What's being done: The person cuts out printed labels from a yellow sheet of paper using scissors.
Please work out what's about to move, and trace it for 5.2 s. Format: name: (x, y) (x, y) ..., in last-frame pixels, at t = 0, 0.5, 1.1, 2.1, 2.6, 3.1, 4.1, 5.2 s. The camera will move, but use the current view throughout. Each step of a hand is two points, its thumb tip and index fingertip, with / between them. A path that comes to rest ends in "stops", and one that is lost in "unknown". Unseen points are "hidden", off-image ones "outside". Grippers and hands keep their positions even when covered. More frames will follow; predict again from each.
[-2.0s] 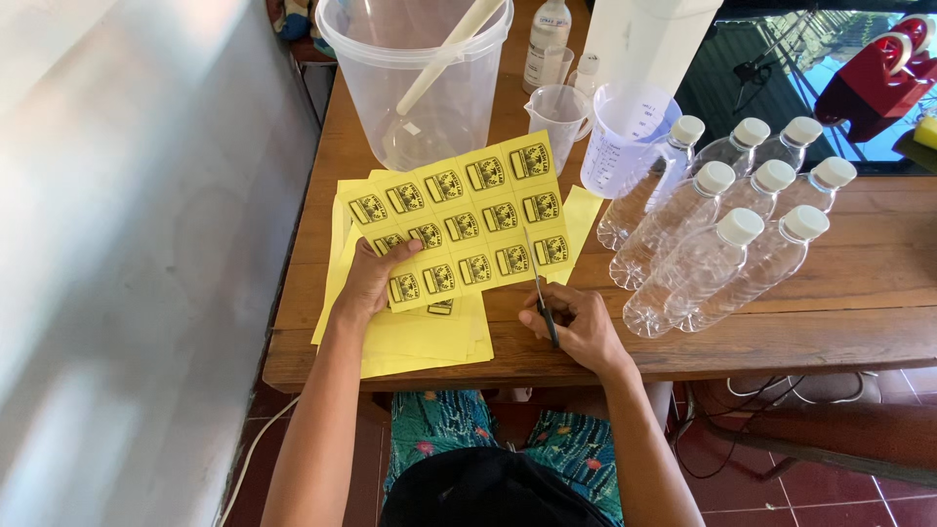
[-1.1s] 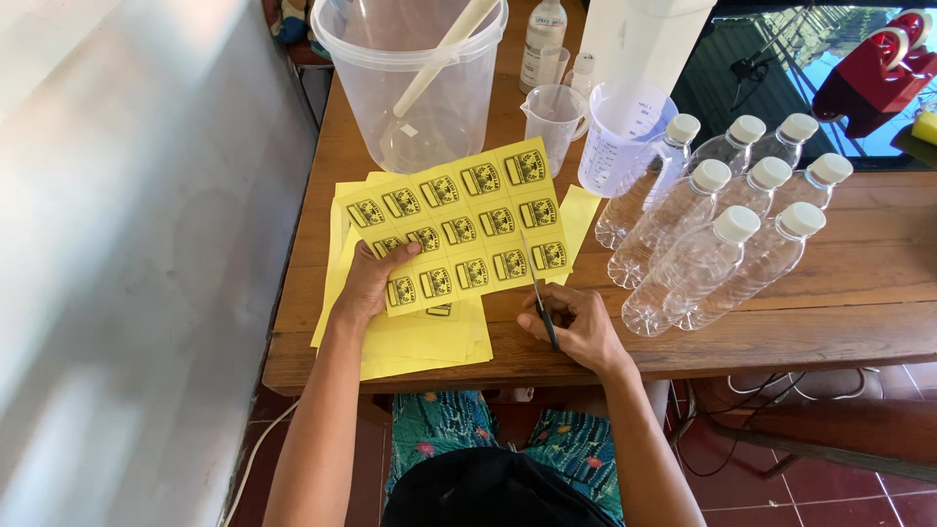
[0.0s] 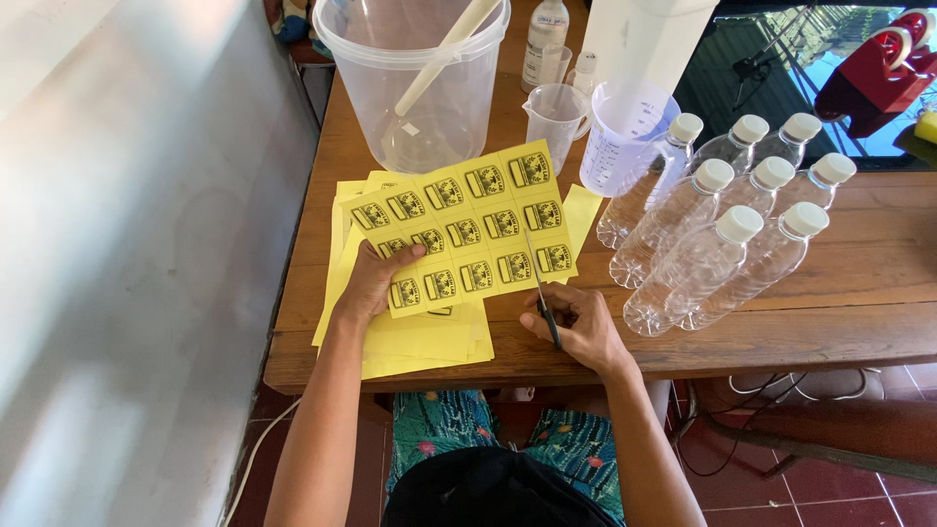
right hand: (523, 320)/(527, 309) (524, 319)/(526, 308) (522, 318)/(526, 309) (524, 319)/(527, 310) (523, 322)/(525, 310) (524, 317)/(527, 308) (529, 315)/(542, 327) (533, 317)/(545, 282)

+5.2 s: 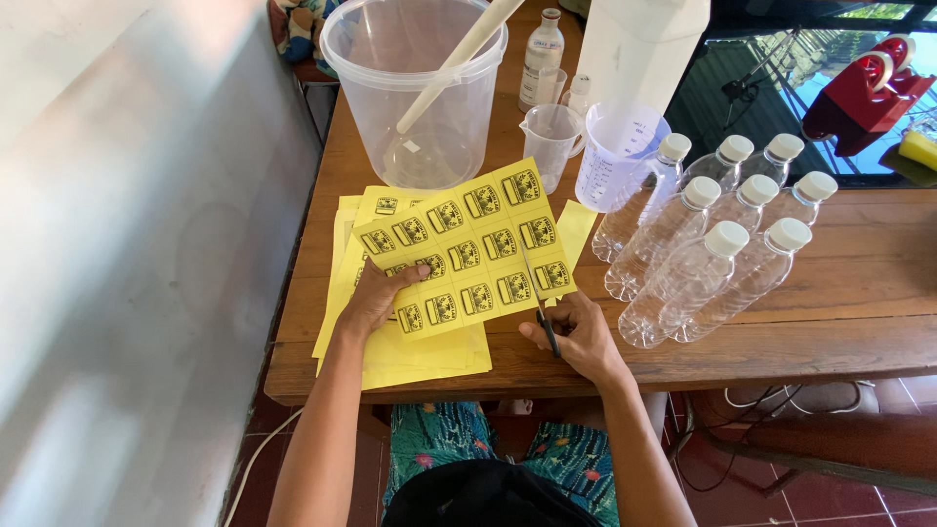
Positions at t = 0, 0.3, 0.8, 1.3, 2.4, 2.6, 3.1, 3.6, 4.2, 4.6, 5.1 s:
yellow sheet of printed labels: (464, 253) (463, 254) (464, 252) (468, 258) (469, 259) (470, 258) (471, 259) (468, 249) (474, 257) (485, 264) (467, 260)
left hand: (437, 274)/(419, 233) (440, 274)/(420, 228) (438, 273)/(424, 230) (441, 280)/(426, 230) (442, 282)/(426, 233) (440, 284)/(426, 233) (444, 283)/(428, 236) (438, 269)/(430, 231) (439, 273)/(423, 228) (441, 257)/(416, 245) (420, 242)/(424, 228)
right hand: (530, 329)/(542, 294) (525, 330)/(538, 294) (523, 330)/(538, 308) (524, 326)/(544, 342) (519, 327)/(543, 343) (516, 325)/(541, 344) (518, 323)/(545, 344) (529, 328)/(547, 308) (527, 322)/(545, 305) (524, 314)/(546, 288) (519, 326)/(539, 307)

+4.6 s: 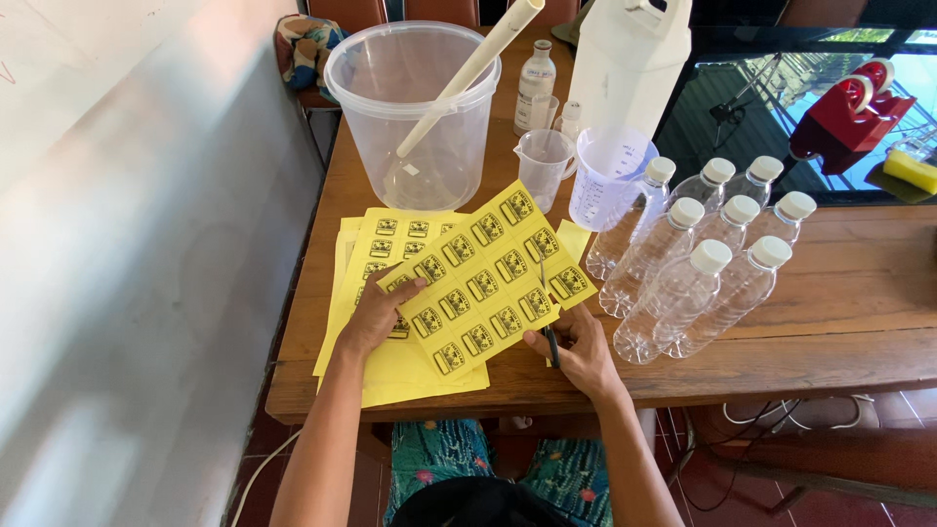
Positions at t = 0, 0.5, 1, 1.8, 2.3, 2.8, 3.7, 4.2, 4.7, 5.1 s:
yellow sheet of printed labels: (482, 283) (464, 279) (438, 254) (459, 260) (464, 259) (464, 261) (462, 263) stops
black-handled scissors: (548, 324) (540, 329) (521, 342) (521, 341) (522, 341) (522, 339) (525, 343) (524, 340) stops
left hand: (438, 276)/(415, 264) (418, 262)/(423, 248) (391, 253)/(389, 240) (411, 273)/(405, 241) (409, 273)/(404, 241) (410, 274)/(406, 244) (402, 267)/(393, 254) (393, 257)/(392, 246) (384, 253)/(391, 241) (380, 254)/(389, 243)
right hand: (520, 330)/(541, 305) (516, 343)/(535, 323) (510, 374)/(509, 347) (510, 370)/(510, 345) (510, 368)/(511, 345) (512, 367)/(511, 344) (514, 368)/(514, 352) stops

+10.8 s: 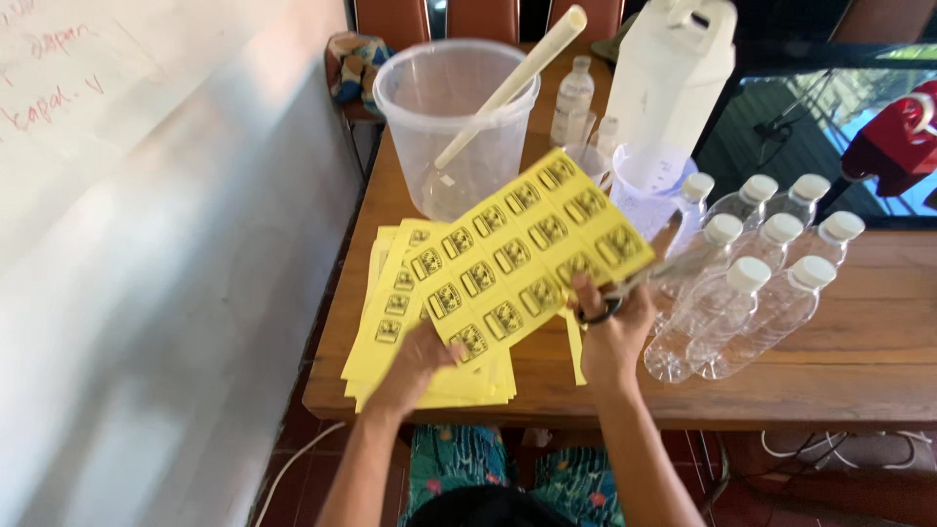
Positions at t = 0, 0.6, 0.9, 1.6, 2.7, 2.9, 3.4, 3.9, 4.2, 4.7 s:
yellow sheet of printed labels: (511, 256) (471, 273) (479, 281) (492, 296) (474, 298) (474, 298) (475, 299) (478, 298) (476, 299) (469, 297)
black-handled scissors: (627, 287) (574, 361) (532, 392) (531, 378) (527, 376) stops
left hand: (486, 339)/(489, 304) (463, 299)/(461, 284) (473, 315)/(476, 294) (497, 329)/(490, 323) (491, 343)/(478, 319) stops
right hand: (571, 270)/(601, 256) (539, 389)/(534, 381) (508, 420)/(516, 413) (513, 404)/(520, 400) (513, 401)/(515, 392) stops

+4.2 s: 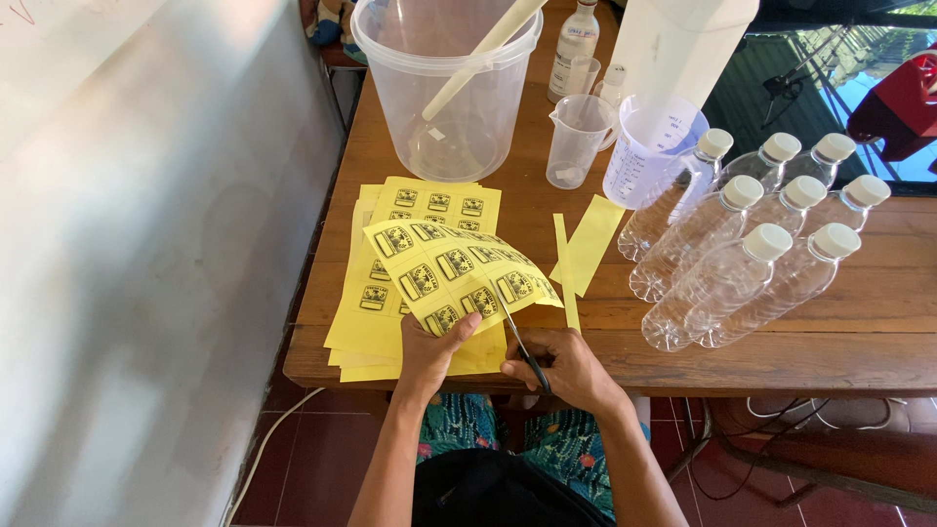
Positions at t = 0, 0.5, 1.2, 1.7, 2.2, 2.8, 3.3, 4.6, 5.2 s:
yellow sheet of printed labels: (468, 265) (461, 263) (469, 264) (472, 263) (480, 265) (479, 267) (478, 268) (473, 268) (429, 255)
left hand: (488, 314)/(473, 290) (488, 315)/(472, 286) (488, 317)/(473, 289) (483, 318)/(468, 290) (476, 327)/(462, 301) (490, 325)/(472, 287) (490, 325)/(472, 291) (431, 302)/(446, 297) (429, 291)/(444, 276)

